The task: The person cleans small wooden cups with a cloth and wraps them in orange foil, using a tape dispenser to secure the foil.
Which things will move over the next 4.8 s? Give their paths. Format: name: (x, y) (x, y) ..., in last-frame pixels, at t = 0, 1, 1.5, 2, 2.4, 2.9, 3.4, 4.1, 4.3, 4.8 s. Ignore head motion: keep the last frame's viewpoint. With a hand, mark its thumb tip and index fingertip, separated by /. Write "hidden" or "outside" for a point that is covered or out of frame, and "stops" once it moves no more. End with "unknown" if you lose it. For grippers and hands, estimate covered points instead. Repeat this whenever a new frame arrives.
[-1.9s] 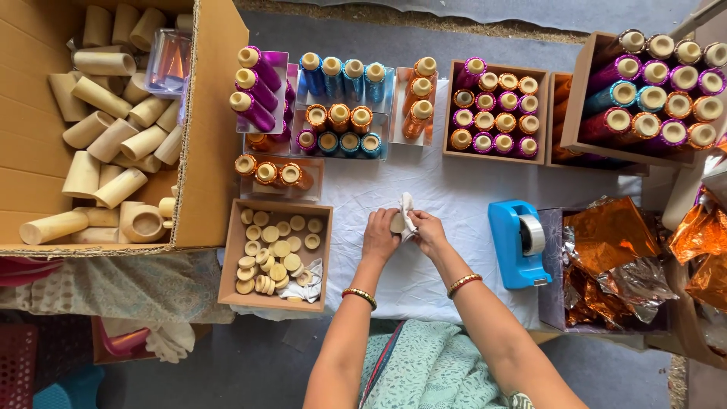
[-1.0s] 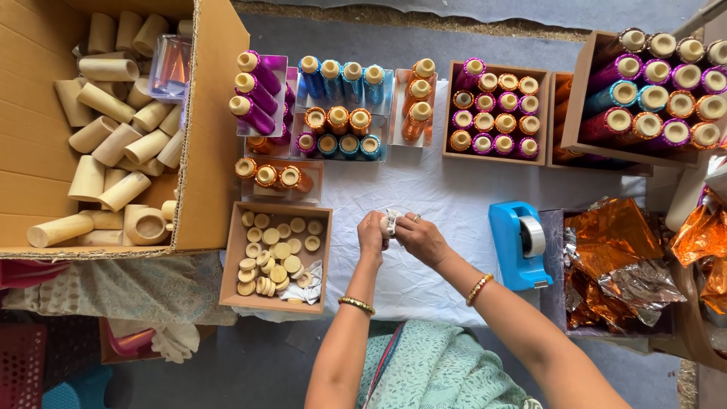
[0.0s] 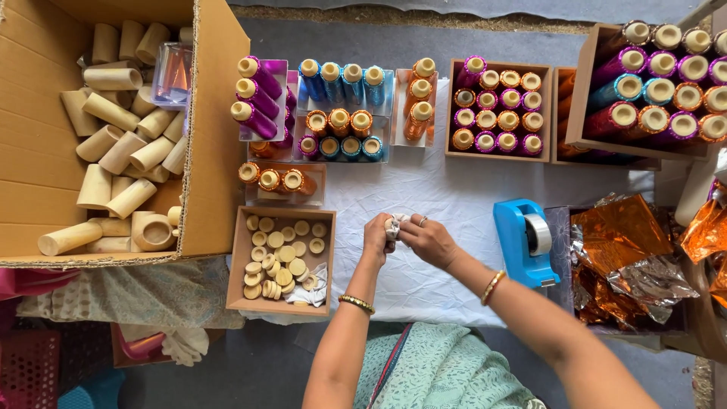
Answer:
small wooden cup: (389, 226) (398, 228) (402, 224) (383, 224) (429, 229) (446, 236) (426, 234) (436, 211) (437, 209) (439, 205)
white wiping cloth: (396, 225) (406, 218) (410, 225) (421, 207) (426, 208) (425, 217) (410, 216) (386, 236) (380, 250) (379, 283)
left hand: (388, 215)/(392, 224) (387, 215)/(397, 223) (392, 214)/(401, 218) (371, 215)/(383, 217) (409, 220)/(410, 219) (418, 217)/(406, 208) (410, 224)/(400, 212) (378, 230)/(380, 222) (376, 246)/(376, 238) (372, 270)/(375, 264)
right hand: (404, 237)/(400, 234) (414, 224)/(415, 218) (418, 229)/(412, 226) (429, 231)/(416, 218) (418, 244)/(425, 219) (439, 247)/(449, 218) (418, 238)/(423, 218) (426, 217)/(436, 208) (442, 219)/(439, 212) (315, 247)/(309, 242)

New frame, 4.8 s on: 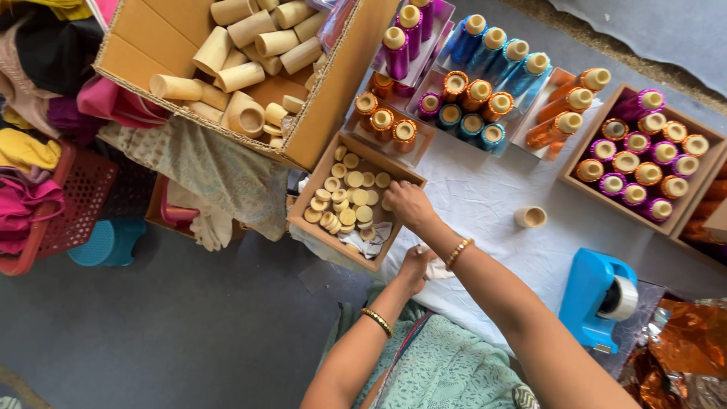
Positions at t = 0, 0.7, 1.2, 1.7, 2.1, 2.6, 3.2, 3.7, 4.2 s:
white wiping cloth: (435, 265) (450, 250) (464, 250) (470, 247) (506, 230) (492, 235) (503, 212) (502, 220) (496, 234)
small round wooden lid: (389, 203) (483, 219) (490, 228) (498, 239) (504, 247) (501, 245) (503, 228) (504, 235) (520, 239)
left hand: (436, 250)/(439, 246) (441, 240)/(455, 228) (456, 235)/(475, 238) (476, 243)/(480, 232) (496, 223)/(517, 224) (490, 222)/(505, 226) (492, 200)/(511, 196) (489, 211)/(513, 211) (486, 221)/(513, 217)
right hand: (395, 204)/(392, 198) (474, 220)/(473, 207) (479, 261)/(467, 250) (484, 254)/(488, 240) (504, 260)/(509, 241) (492, 260)/(495, 242) (501, 236)/(510, 219) (504, 248)/(510, 230) (512, 248)/(517, 234)

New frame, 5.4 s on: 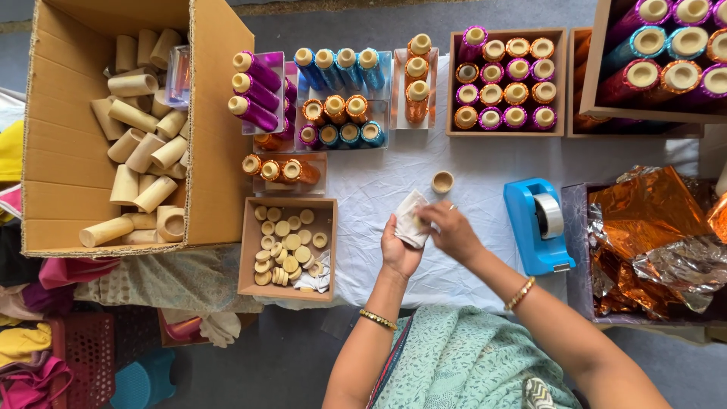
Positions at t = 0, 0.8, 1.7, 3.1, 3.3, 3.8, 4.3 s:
white wiping cloth: (411, 219) (410, 218) (388, 209) (422, 200) (407, 195) (431, 203) (418, 216)
small round wooden lid: (421, 217) (417, 226) (414, 198) (408, 202) (403, 203) (410, 201) (409, 202)
left hand: (393, 213)/(415, 199) (390, 211)/(413, 199) (376, 206)/(386, 199) (412, 212)/(405, 196) (407, 210)/(403, 198) (411, 209)/(401, 192) (408, 208)/(411, 196)
right hand: (420, 233)/(415, 218) (417, 236)/(413, 220) (429, 210)/(433, 200) (423, 212)/(428, 208) (410, 210)/(405, 195) (430, 213)/(430, 206) (424, 221)/(420, 213)

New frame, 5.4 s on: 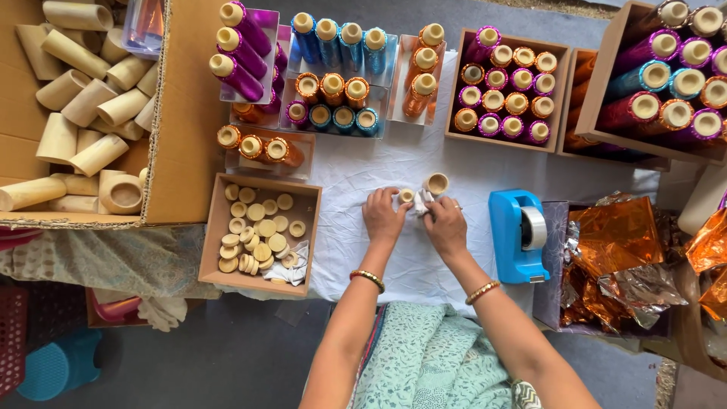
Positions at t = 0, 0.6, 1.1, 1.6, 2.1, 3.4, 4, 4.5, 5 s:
white wiping cloth: (421, 203) (428, 201) (422, 199) (412, 216) (396, 193) (423, 207) (408, 203) (415, 233) (402, 206)
left hand: (409, 205)/(398, 193) (411, 202)/(398, 193) (401, 213)/(391, 199) (398, 214)/(402, 201) (400, 210)/(392, 197) (401, 211)/(396, 195) (401, 207)/(388, 186) (400, 210)/(408, 202) (394, 211)/(398, 200)
right hand: (427, 212)/(426, 206) (433, 204)/(435, 197) (426, 202)/(426, 190) (415, 227)/(413, 215) (405, 202)/(399, 195) (421, 218)/(421, 211) (409, 209)/(404, 200) (421, 233)/(416, 224) (406, 205)/(402, 194)

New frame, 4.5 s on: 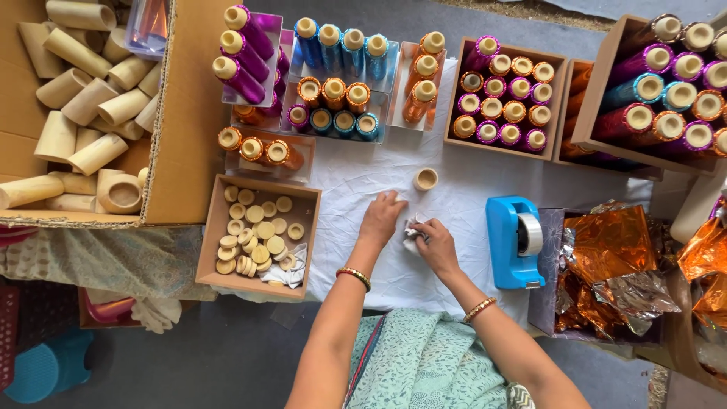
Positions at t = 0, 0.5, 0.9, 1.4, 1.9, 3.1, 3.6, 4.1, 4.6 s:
white wiping cloth: (412, 235) (400, 209) (400, 238) (400, 205) (400, 225) (400, 213) (391, 198) (436, 203) (463, 218)
small round wooden lid: (399, 204) (397, 202) (397, 209) (395, 208) (393, 207) (394, 200) (394, 198) (394, 197) (373, 191)
left hand: (397, 212)/(406, 204) (392, 213)/(396, 202) (397, 215)/(391, 199) (394, 210)/(395, 198) (388, 214)/(399, 195) (392, 209)/(390, 195) (383, 203)/(388, 189) (398, 208)/(395, 189) (380, 204)/(372, 180)
right hand: (418, 235)/(413, 226) (404, 207)/(400, 197) (407, 234)/(402, 226) (404, 206)/(401, 196) (406, 221)/(403, 211) (404, 213)/(402, 204) (397, 206)/(394, 199) (439, 216)/(436, 203) (487, 251)/(484, 234)

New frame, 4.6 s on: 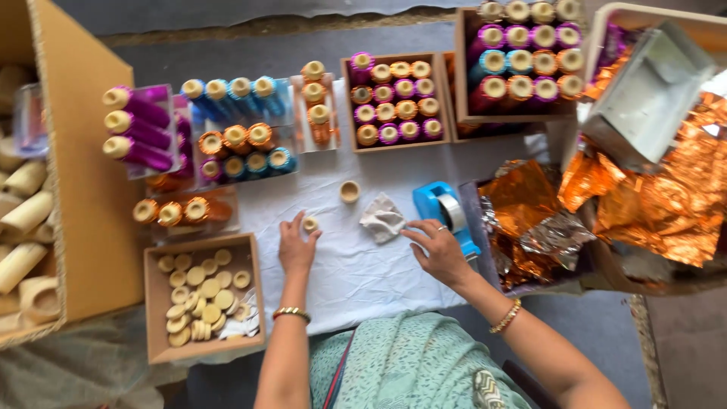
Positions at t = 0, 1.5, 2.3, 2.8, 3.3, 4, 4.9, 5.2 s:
orange foil sheet: (523, 197) (523, 197) (523, 197) (522, 198) (528, 199) (472, 244) (372, 242) (373, 253)
right hand: (414, 244)/(405, 230) (527, 231)/(524, 221) (523, 229)/(523, 219) (529, 222)/(527, 218) (534, 223)/(537, 219) (451, 263)/(444, 257) (385, 263)/(386, 245) (384, 259)/(382, 245)

